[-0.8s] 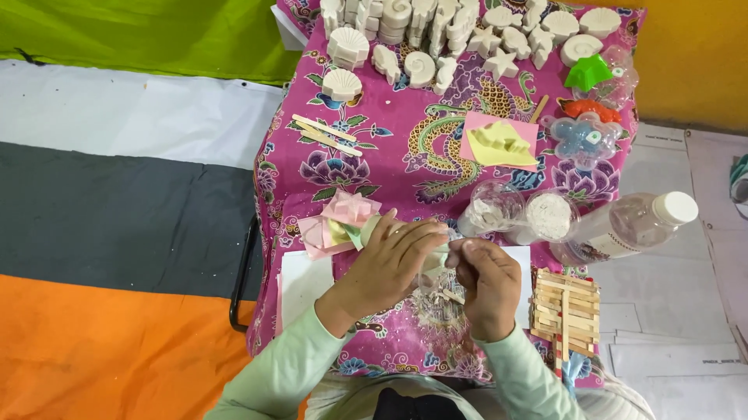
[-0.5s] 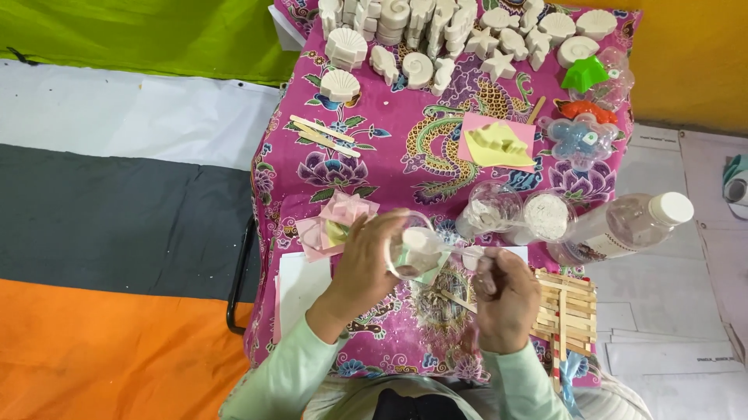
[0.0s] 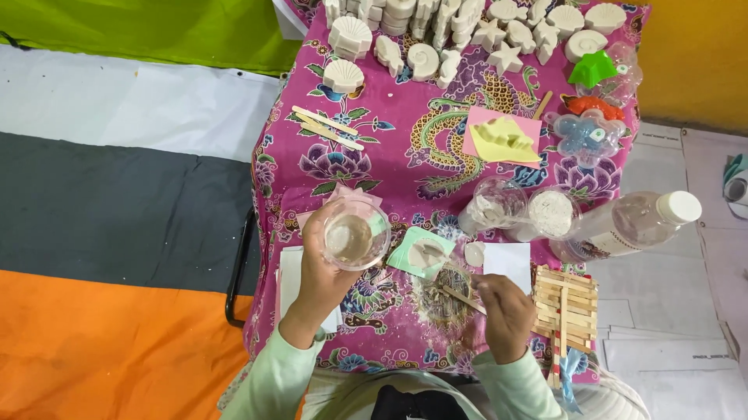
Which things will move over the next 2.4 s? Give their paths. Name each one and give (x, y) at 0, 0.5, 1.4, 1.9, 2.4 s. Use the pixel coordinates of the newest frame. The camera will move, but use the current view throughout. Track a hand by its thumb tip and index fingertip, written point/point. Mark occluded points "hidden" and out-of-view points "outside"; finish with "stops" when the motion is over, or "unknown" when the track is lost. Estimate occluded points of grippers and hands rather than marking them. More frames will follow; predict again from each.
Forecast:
clear plastic cup with plaster mix: (352, 236) (356, 238) (392, 239) (358, 233) (346, 238)
clear plastic spoon: (451, 266) (450, 263) (465, 256) (475, 251) (447, 287)
left hand: (375, 258)/(332, 205) (382, 267)/(345, 207) (417, 256)/(429, 247) (389, 254)/(340, 205) (374, 261)/(322, 213)
right hand: (482, 285)/(476, 281) (493, 278)/(479, 279) (449, 260)/(434, 263) (535, 277)/(521, 279) (469, 290)/(463, 284)

